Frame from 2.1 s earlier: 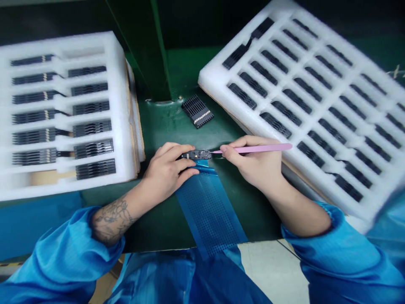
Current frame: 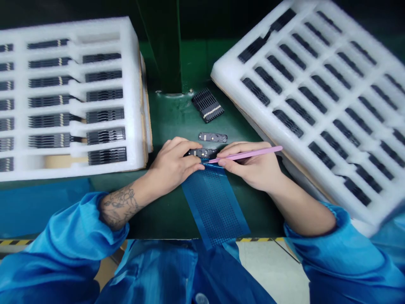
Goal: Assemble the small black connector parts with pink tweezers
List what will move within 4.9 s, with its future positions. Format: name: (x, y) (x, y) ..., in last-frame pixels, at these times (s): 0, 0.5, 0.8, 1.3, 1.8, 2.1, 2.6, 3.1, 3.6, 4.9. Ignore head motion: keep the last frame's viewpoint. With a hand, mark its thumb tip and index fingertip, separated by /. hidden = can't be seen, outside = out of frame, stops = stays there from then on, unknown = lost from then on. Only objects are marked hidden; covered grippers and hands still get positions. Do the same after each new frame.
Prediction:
pink tweezers: (246, 155) (260, 147) (259, 147) (259, 148) (258, 151) (258, 153) (261, 150) (233, 160) (263, 148) (245, 150)
small black connector plate: (202, 153) (203, 153) (202, 153) (202, 153) (203, 153) (203, 153) (202, 153) (202, 153) (213, 136) (213, 136)
right hand: (217, 162)/(217, 158) (227, 148)/(228, 147) (227, 149)/(228, 148) (227, 150)/(228, 149) (226, 150)/(226, 151) (228, 151)/(226, 152) (229, 149)/(229, 148) (216, 160)/(215, 157) (239, 146)/(228, 129) (219, 158)/(221, 157)

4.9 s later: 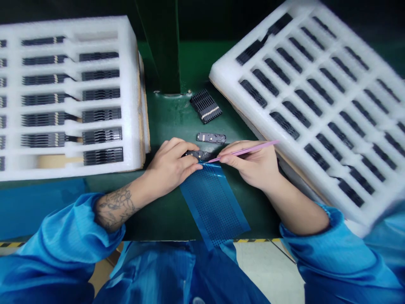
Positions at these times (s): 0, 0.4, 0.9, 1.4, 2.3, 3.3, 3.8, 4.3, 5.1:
pink tweezers: (243, 152) (243, 152) (243, 151) (243, 151) (255, 142) (253, 144) (253, 144) (254, 143) (248, 152)
right hand: (217, 159)/(219, 158) (217, 158)/(218, 157) (217, 157)/(218, 156) (217, 157)/(218, 156) (228, 140)/(229, 146) (226, 142)/(227, 146) (225, 142)/(226, 148) (226, 141)/(227, 146) (222, 154)/(224, 155)

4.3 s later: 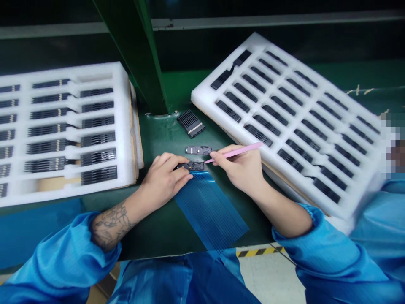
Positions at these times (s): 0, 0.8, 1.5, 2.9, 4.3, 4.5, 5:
pink tweezers: (234, 153) (228, 162) stops
right hand: (210, 153)/(212, 157) (207, 165)/(209, 166) (206, 172)/(207, 174) (203, 168)/(206, 169) stops

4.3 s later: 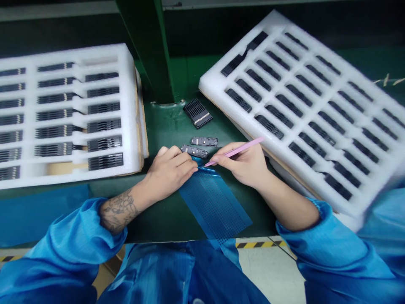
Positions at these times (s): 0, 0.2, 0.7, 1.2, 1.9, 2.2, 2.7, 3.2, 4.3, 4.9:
pink tweezers: (234, 153) (233, 153) (232, 154) (239, 146) (234, 142) (238, 143) (254, 142) (247, 141) (261, 141) (245, 145)
blue dotted film sheet: (215, 203) (215, 204) (214, 203) (207, 211) (204, 213) stops
small black connector plate: (194, 152) (194, 152) (194, 152) (194, 152) (191, 152) (191, 153) (198, 150) (202, 138) (188, 155) (194, 156)
left hand: (197, 168)/(195, 166) (196, 168)/(195, 166) (196, 168)/(195, 166) (190, 173)/(191, 169) (188, 165)/(190, 158) (182, 159)/(188, 157) (201, 135)/(204, 136) (201, 143)/(201, 136) (186, 166)/(188, 162) (192, 165)/(194, 162)
right hand: (210, 159)/(212, 160) (209, 160)/(212, 160) (209, 160)/(212, 160) (217, 148)/(219, 151) (225, 152)/(217, 151) (217, 147)/(217, 148) (228, 144)/(225, 147) (234, 147)/(224, 147) (235, 135)/(231, 140) (220, 141)/(221, 146)

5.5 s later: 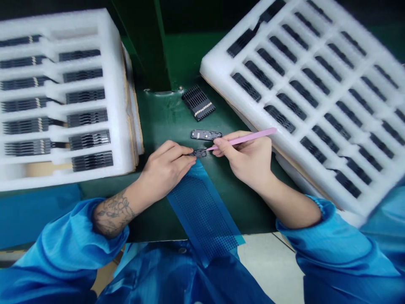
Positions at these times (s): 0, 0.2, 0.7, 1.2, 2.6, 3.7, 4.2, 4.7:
pink tweezers: (241, 140) (241, 140) (243, 141) (201, 153) (200, 167) (214, 165) (210, 141) (231, 135)
blue dotted film sheet: (204, 211) (204, 211) (204, 211) (204, 211) (201, 201) (210, 207) (208, 210) (211, 207)
small black connector plate: (195, 154) (195, 153) (195, 153) (188, 151) (192, 144) stops
right hand: (214, 139)/(216, 144) (214, 140)/(216, 144) (214, 139)/(216, 145) (195, 160)/(190, 156) (199, 185)/(190, 172) (202, 180)/(199, 168) (212, 151)/(201, 143) (218, 144)/(211, 134)

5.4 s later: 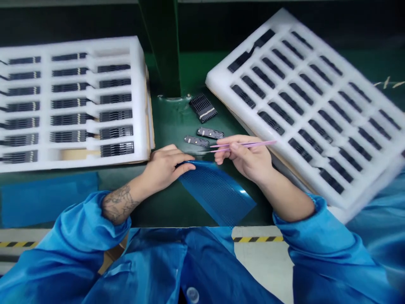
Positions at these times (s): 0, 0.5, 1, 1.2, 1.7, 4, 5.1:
pink tweezers: (243, 146) (233, 150) (231, 152) (231, 152) (247, 137) (256, 137) (226, 138)
blue dotted film sheet: (216, 193) (220, 196) (219, 196) (220, 196) (221, 198) (224, 194) (222, 168)
small black connector plate: (210, 133) (210, 133) (210, 133) (210, 133) (210, 133) (219, 127) (208, 131)
small black connector plate: (197, 142) (197, 142) (197, 142) (197, 142) (198, 140) (223, 129) (211, 134)
left hand: (196, 167)/(196, 160) (197, 169)/(193, 162) (199, 168)/(192, 163) (199, 168)/(192, 162) (200, 167)/(194, 162) (195, 168)/(197, 161) (194, 149)/(195, 133)
right hand: (229, 145)/(218, 143) (210, 160)/(209, 152) (205, 161)/(206, 157) (205, 160)/(206, 158) (220, 139)/(221, 140) (235, 131)/(230, 133) (220, 136)/(219, 139)

